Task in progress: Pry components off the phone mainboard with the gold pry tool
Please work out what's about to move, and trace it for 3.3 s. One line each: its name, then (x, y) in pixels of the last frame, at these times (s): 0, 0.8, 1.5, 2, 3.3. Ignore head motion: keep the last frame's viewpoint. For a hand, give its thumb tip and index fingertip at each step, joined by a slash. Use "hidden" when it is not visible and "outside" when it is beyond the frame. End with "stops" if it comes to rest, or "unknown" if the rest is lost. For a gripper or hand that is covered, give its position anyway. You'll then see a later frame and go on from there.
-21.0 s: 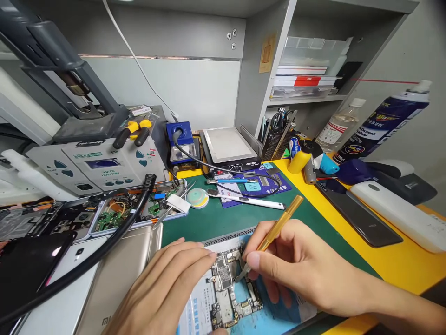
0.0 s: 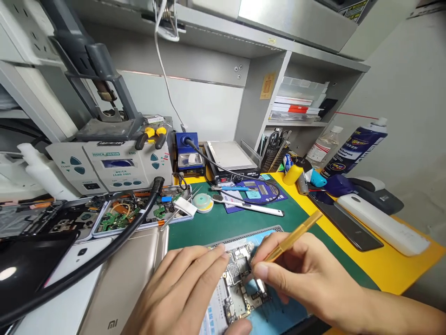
gold pry tool: (286, 243) (287, 232) (311, 205) (322, 193) (323, 195)
phone mainboard: (241, 281) (241, 281) (241, 281) (214, 223) (229, 227)
right hand: (251, 272)/(258, 276) (258, 270)/(270, 283) (280, 212)/(290, 238) (295, 190)/(294, 210) (299, 215)/(302, 222)

